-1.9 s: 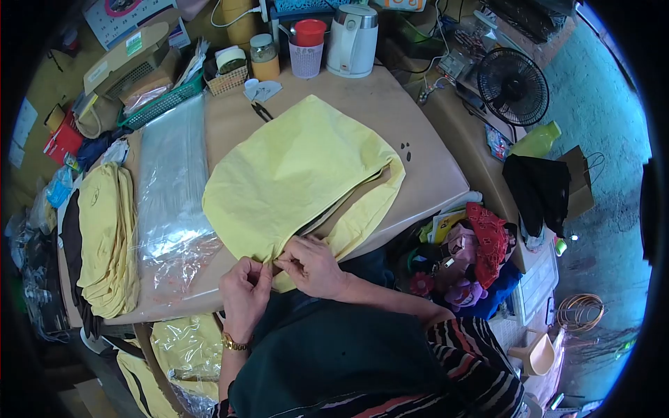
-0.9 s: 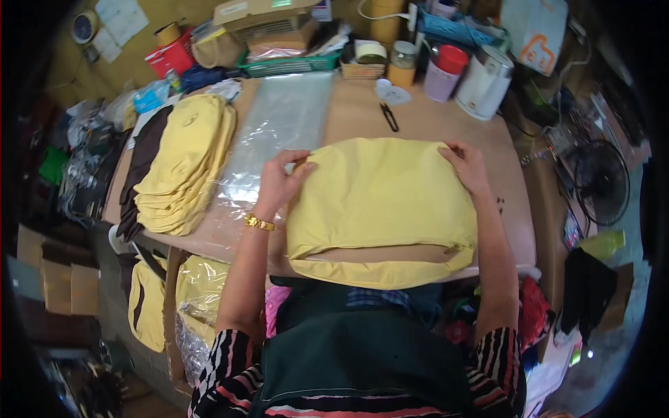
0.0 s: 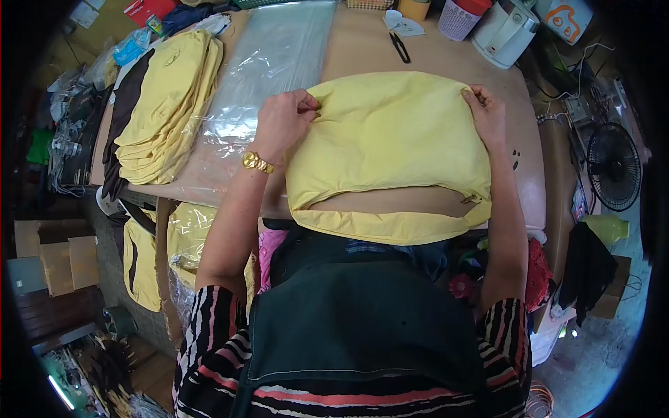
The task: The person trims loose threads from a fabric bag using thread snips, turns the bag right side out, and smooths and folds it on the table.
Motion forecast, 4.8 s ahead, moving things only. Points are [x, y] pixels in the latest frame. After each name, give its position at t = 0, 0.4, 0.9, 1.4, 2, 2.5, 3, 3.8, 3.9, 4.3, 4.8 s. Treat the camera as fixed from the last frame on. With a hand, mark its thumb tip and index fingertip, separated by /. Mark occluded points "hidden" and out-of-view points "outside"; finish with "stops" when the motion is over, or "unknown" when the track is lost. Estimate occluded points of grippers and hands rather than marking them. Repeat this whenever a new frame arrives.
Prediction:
yellow fabric shoulder bag: [389, 144] [390, 139] [368, 81] [369, 79] [383, 75] [385, 79] [384, 77] [390, 83] [390, 80] [382, 75] [393, 75]
left hand: [314, 112]/[313, 106] [288, 81]/[283, 79] [338, 194]/[345, 198] [352, 171]/[361, 161] [339, 123]/[351, 112] [404, 170]/[405, 167] [371, 145]/[374, 151] [401, 166]/[405, 172] [394, 154]/[401, 163] [309, 115]/[322, 121] [373, 140]/[377, 119]
right hand: [464, 92]/[462, 91] [483, 87]/[480, 89] [403, 156]/[405, 143] [401, 151]/[405, 149] [446, 137]/[446, 144] [409, 141]/[410, 145] [412, 131]/[426, 144] [423, 135]/[423, 139] [435, 133]/[434, 138] [438, 152]/[440, 157] [399, 138]/[408, 131]

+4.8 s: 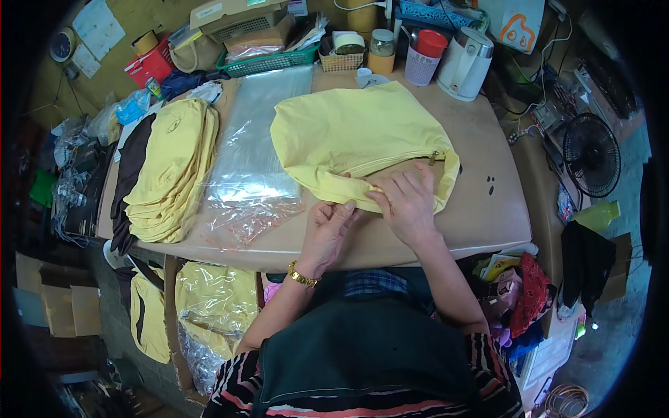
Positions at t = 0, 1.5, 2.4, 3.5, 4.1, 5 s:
yellow fabric shoulder bag: [361, 138] [358, 137] [351, 139] [353, 143] [349, 145] [348, 145]
left hand: [350, 196]/[353, 178] [332, 194]/[351, 197] [344, 204]/[352, 216] [335, 205]/[344, 202] [321, 195]/[328, 189] [332, 206]/[343, 211]
right hand: [373, 191]/[379, 184] [365, 168]/[370, 171] [358, 175]/[370, 180] [356, 195]/[366, 197] [344, 211]/[357, 219] [351, 167]/[362, 177]

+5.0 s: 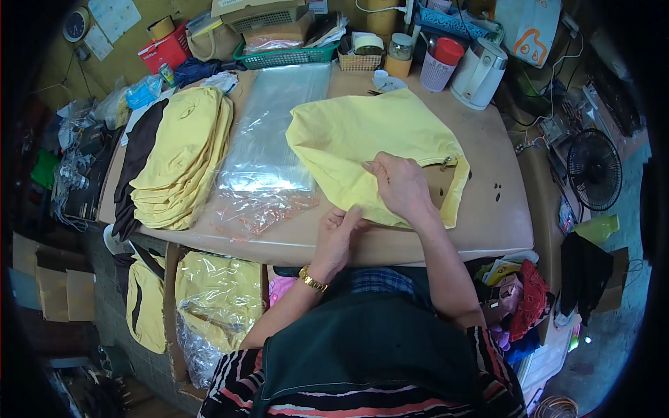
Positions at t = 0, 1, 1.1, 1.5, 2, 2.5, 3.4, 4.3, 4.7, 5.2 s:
yellow fabric shoulder bag: [371, 142] [373, 141] [373, 141] [375, 137] [374, 140] [370, 138] [373, 137] [376, 133] [392, 134] [394, 147]
left hand: [352, 200]/[362, 206] [331, 188]/[345, 186] [326, 188]/[338, 184] [359, 194]/[372, 198] [380, 205]/[387, 213] [393, 218]/[391, 215] [391, 203]/[393, 200] [413, 233]/[405, 199] [428, 206]/[417, 206] [415, 198]/[405, 191]
right hand: [372, 163]/[382, 174] [374, 205]/[385, 210] [372, 204]/[383, 209] [404, 198]/[408, 200] [404, 187]/[401, 186] [402, 183]/[401, 189] [405, 182]/[408, 187] [438, 188]/[444, 187] [420, 229]/[408, 225] [436, 200]/[432, 200]

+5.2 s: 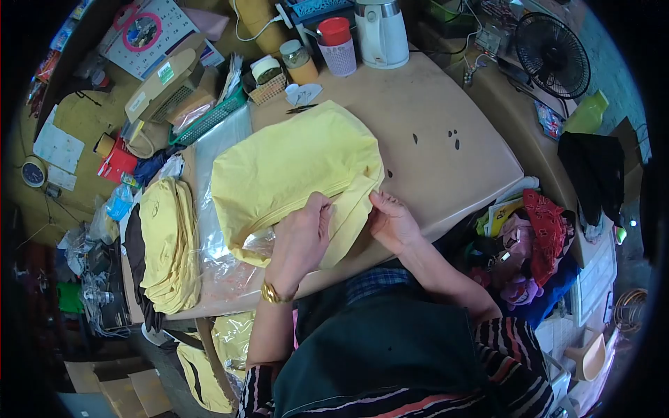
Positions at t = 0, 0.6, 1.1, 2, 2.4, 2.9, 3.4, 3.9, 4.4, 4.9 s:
left hand: [336, 207]/[326, 204] [342, 204]/[326, 210] [346, 199]/[333, 203] [333, 200]/[317, 214] [326, 198]/[316, 211] [332, 203]/[319, 199] [337, 206]/[327, 208] [330, 188]/[318, 198] [345, 217]/[322, 215] [334, 204]/[318, 216]
right hand: [370, 192]/[367, 194] [358, 200]/[355, 206] [361, 202]/[359, 208] [356, 190]/[354, 202] [359, 194]/[364, 205] [351, 203]/[350, 203] [346, 211]/[349, 207] [345, 206]/[347, 220] [355, 170]/[353, 182] [357, 185]/[353, 219]

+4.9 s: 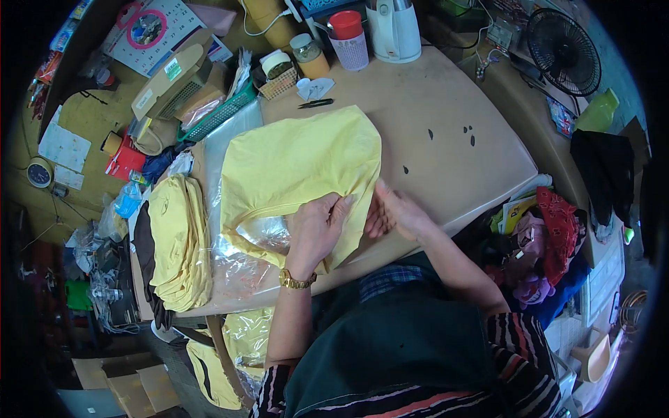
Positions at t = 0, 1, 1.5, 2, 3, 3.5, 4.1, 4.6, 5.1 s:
yellow fabric shoulder bag: [300, 169] [296, 168] [298, 167] [308, 163] [302, 169] [311, 153] [308, 158] [310, 163] [328, 178]
left hand: [352, 202]/[334, 214] [336, 193]/[325, 200] [340, 190]/[333, 197] [357, 238]/[336, 232] [346, 188]/[340, 193] [340, 250]/[326, 246] [339, 218]/[331, 221] [359, 232]/[350, 233] [298, 261]/[286, 250]
right hand: [374, 182]/[369, 216] [362, 209]/[372, 211] [354, 212]/[347, 204] [373, 189]/[368, 186] [368, 196]/[357, 208] [391, 155]/[381, 157] [382, 169]/[371, 171] [384, 258]/[392, 261] [424, 192]/[430, 185]

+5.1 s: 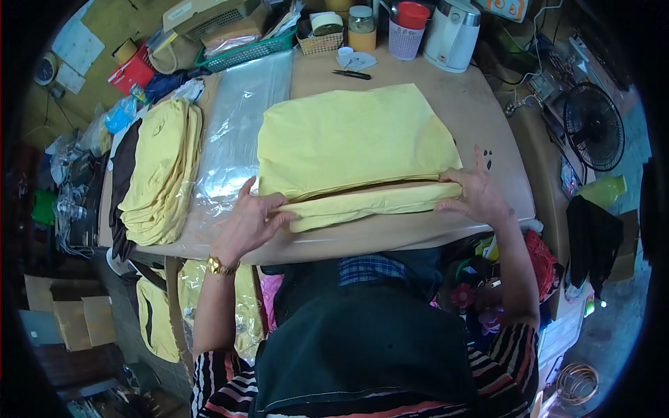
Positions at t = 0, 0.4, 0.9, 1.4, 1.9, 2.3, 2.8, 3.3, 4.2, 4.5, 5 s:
yellow fabric shoulder bag: [355, 146] [360, 152] [362, 176] [358, 181] [357, 183] [358, 103] [377, 159] [362, 156] [365, 148] [370, 153] [375, 153]
left hand: [294, 221]/[283, 207] [305, 218]/[295, 206] [277, 136]/[267, 119] [282, 132]/[277, 134] [278, 134]/[272, 137] [222, 58]/[222, 59] [290, 224]/[285, 217] [266, 193]/[265, 185] [280, 167]/[279, 164] [272, 155]/[272, 153] [294, 156]/[284, 143]
right hand: [442, 193]/[448, 190] [442, 190]/[445, 194] [449, 127]/[447, 118] [434, 127]/[432, 128] [434, 125]/[435, 129] [494, 41]/[490, 39] [465, 206]/[464, 199] [464, 193]/[464, 181] [473, 176]/[470, 169] [471, 159]/[466, 156] [440, 140]/[450, 131]

